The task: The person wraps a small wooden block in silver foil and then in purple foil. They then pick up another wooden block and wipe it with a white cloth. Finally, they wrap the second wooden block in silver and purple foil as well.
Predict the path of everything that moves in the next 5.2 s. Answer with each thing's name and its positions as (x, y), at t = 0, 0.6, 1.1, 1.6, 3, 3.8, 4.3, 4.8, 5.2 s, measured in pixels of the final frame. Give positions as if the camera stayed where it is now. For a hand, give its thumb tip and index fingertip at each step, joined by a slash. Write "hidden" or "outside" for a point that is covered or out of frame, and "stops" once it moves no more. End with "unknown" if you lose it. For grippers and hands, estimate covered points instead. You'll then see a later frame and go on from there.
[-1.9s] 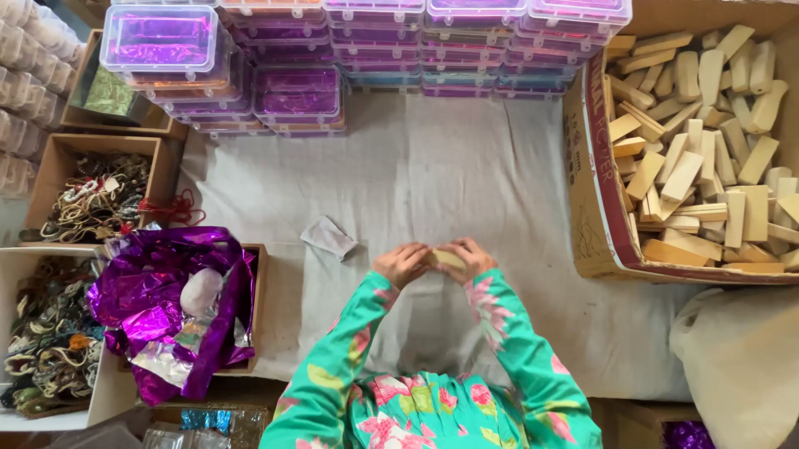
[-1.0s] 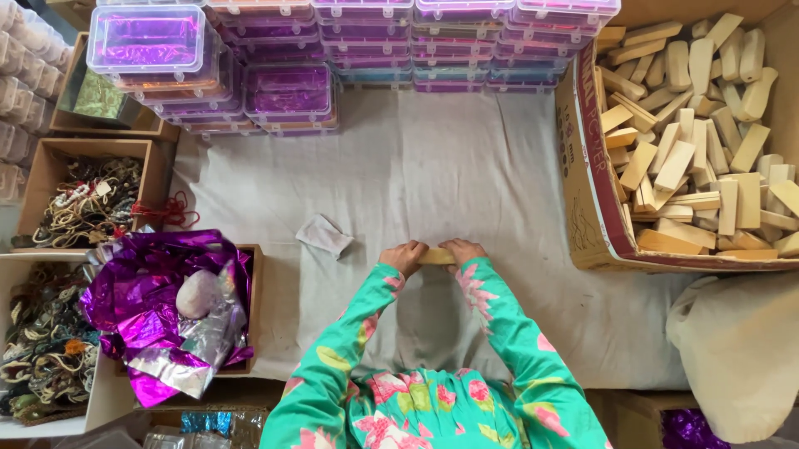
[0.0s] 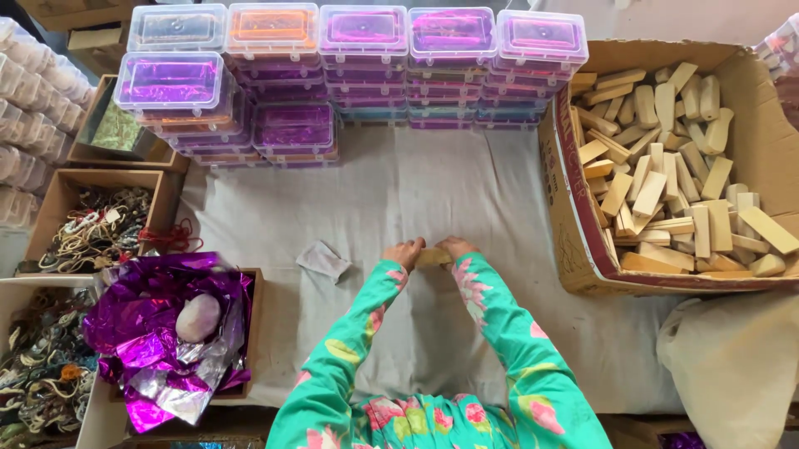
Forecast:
left hand: (412, 261)/(420, 246) (411, 270)/(418, 250) (411, 267)/(419, 247) (411, 263)/(419, 247) (412, 260)/(420, 249) (387, 358)/(387, 331) (388, 348)/(390, 335) (236, 430)/(226, 426) (97, 440)/(88, 440)
right hand: (443, 266)/(435, 247) (443, 272)/(432, 252) (445, 268)/(434, 250) (442, 271)/(433, 252) (442, 275)/(432, 252) (472, 327)/(488, 294) (420, 316)/(414, 290) (421, 323)/(419, 298) (401, 318)/(409, 294)

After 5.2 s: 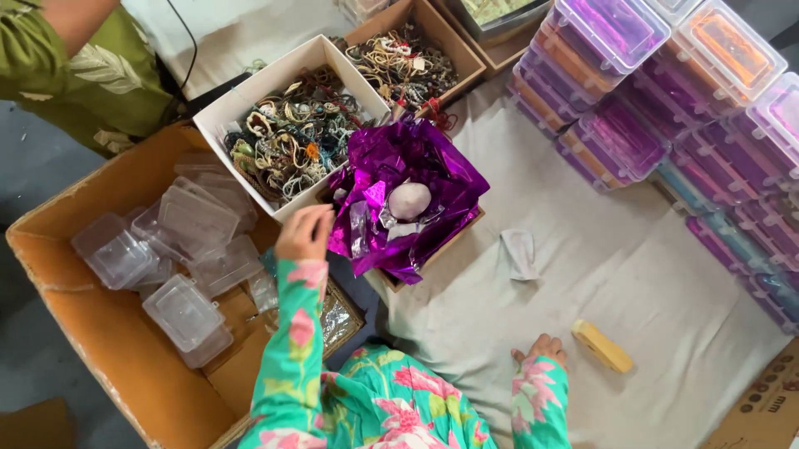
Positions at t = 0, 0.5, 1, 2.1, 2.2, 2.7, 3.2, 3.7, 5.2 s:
purple and silver foil sheet: hidden (423, 211) (427, 207) (536, 353) (537, 349) (557, 395) (566, 384) (582, 420) (611, 414)
left hand: (330, 215)/(326, 208) (422, 185)/(419, 170) (416, 175)/(399, 170) (465, 216)/(466, 205) (481, 227)/(481, 218) (553, 380)/(564, 368) (570, 362)/(572, 334) (574, 425)/(582, 368) (604, 394)/(623, 373)
right hand: (516, 354)/(543, 348) (501, 356)/(523, 350) (523, 368)/(538, 366) (540, 363)/(552, 357) (550, 364)/(559, 357) (555, 396)/(574, 392) (540, 410)/(553, 402) (596, 443)/(601, 436) (643, 448)/(671, 448)

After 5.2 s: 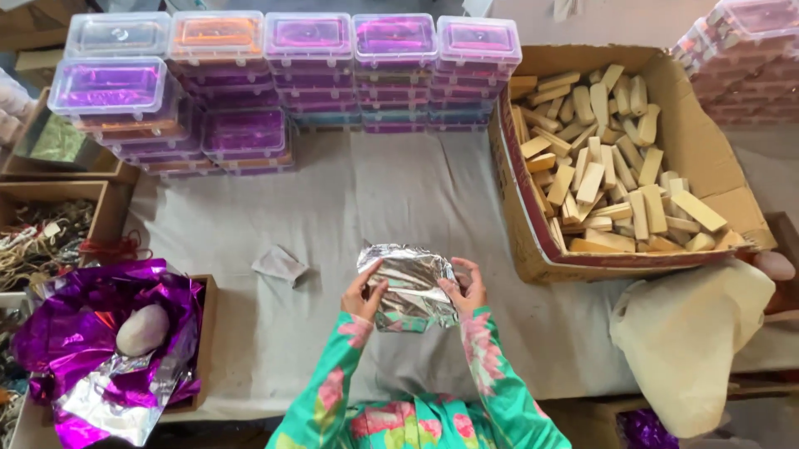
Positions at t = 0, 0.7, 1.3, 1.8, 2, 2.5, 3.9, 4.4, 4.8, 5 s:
small wooden block: (395, 257) (395, 257) (395, 257) (395, 257) (395, 257) (395, 257) (439, 306) (437, 308) (394, 278) (378, 276)
purple and silver foil sheet: (407, 287) (409, 270) (387, 250) (373, 258) (359, 251) (316, 240) (370, 260) (362, 262) stops
left hand: (387, 284)/(378, 260) (389, 301)/(374, 262) (413, 303)/(420, 277) (404, 303)/(409, 290) (386, 300)/(389, 284) (358, 289)/(360, 274) (367, 298)/(376, 286) (365, 301)/(359, 281) (366, 303)/(347, 272) (366, 305)/(346, 272)
right hand: (444, 279)/(454, 260) (441, 272)/(454, 234) (422, 266)/(436, 227) (415, 251)/(419, 230) (400, 244)/(411, 213) (421, 252)/(430, 229) (440, 319)/(445, 297) (438, 321)/(446, 301) (398, 292)/(404, 270) (386, 289)/(389, 267)

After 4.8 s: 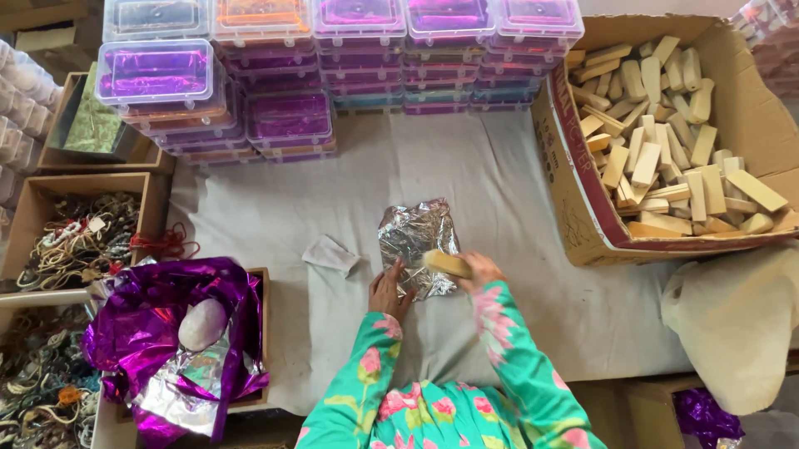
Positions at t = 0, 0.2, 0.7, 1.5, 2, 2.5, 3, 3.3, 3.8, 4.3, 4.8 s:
small wooden block: (448, 264) (427, 262) (424, 272) (427, 275) (427, 275) (427, 263) stops
left hand: (415, 290)/(397, 259) (414, 292)/(395, 259) (416, 287)/(401, 262) (409, 291)/(402, 262) (409, 289)/(394, 254) (406, 290)/(388, 259) (420, 298)/(388, 270) (415, 281)/(394, 250) (408, 276)/(397, 250) stops
right hand: (449, 278)/(455, 255) (432, 275)/(434, 252) (435, 283)/(429, 261) (438, 293)/(437, 263) (441, 289)/(438, 260) (439, 278)/(441, 250) (441, 281)/(436, 250) (446, 278)/(442, 248) (448, 281)/(444, 248) (454, 290)/(457, 269) (437, 274)/(446, 243)

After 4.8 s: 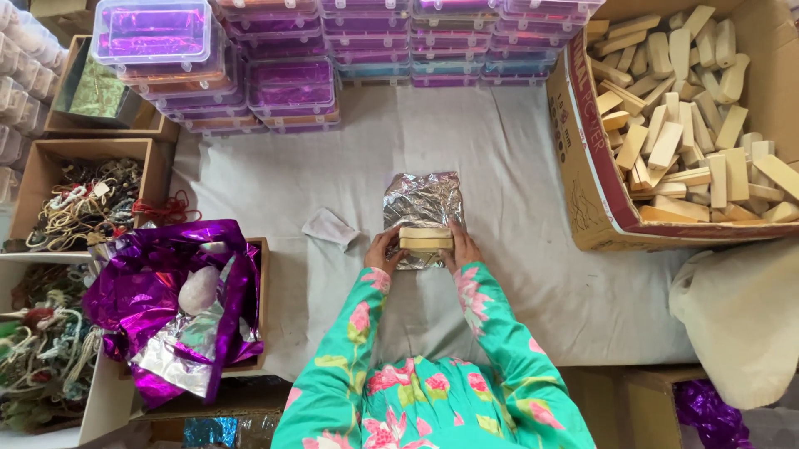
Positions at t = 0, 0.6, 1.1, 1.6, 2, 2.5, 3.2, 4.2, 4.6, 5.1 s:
left hand: (408, 253)/(399, 225) (407, 252)/(399, 226) (420, 265)/(424, 255) (418, 266)/(423, 238) (411, 249)/(420, 238) (418, 248)/(419, 241) (414, 237)/(410, 233) (417, 230)/(404, 220) (433, 253)/(423, 232) (429, 246)/(421, 225)
right hand: (439, 252)/(450, 220) (440, 255)/(445, 225) (441, 255)/(445, 226) (440, 255)/(449, 224) (444, 263)/(439, 232) (449, 251)/(443, 231) (442, 238)/(444, 232) (440, 235)/(442, 229) (440, 232)/(445, 217) (439, 260)/(430, 231)

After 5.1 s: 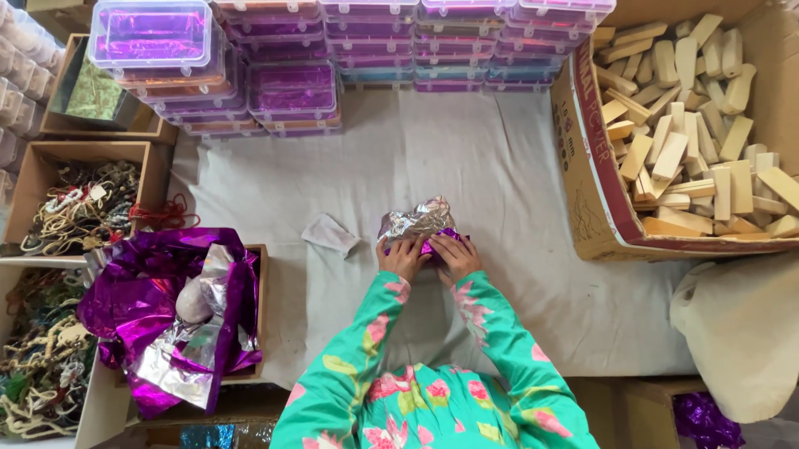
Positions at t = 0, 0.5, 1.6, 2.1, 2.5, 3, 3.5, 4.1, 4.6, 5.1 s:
left hand: (430, 253)/(422, 232) (416, 256)/(423, 228) (413, 261)/(417, 230) (414, 228)/(403, 210) (408, 223)/(402, 221) (417, 242)/(414, 229) (412, 239)/(415, 236) (401, 245)/(410, 233) (399, 250)/(393, 235) (389, 243)/(392, 237)
right hand: (439, 268)/(432, 239) (441, 262)/(432, 235) (437, 255)/(426, 228) (437, 254)/(426, 227) (438, 256)/(427, 229) (436, 254)/(426, 229) (437, 248)/(425, 206) (442, 245)/(438, 228) stops

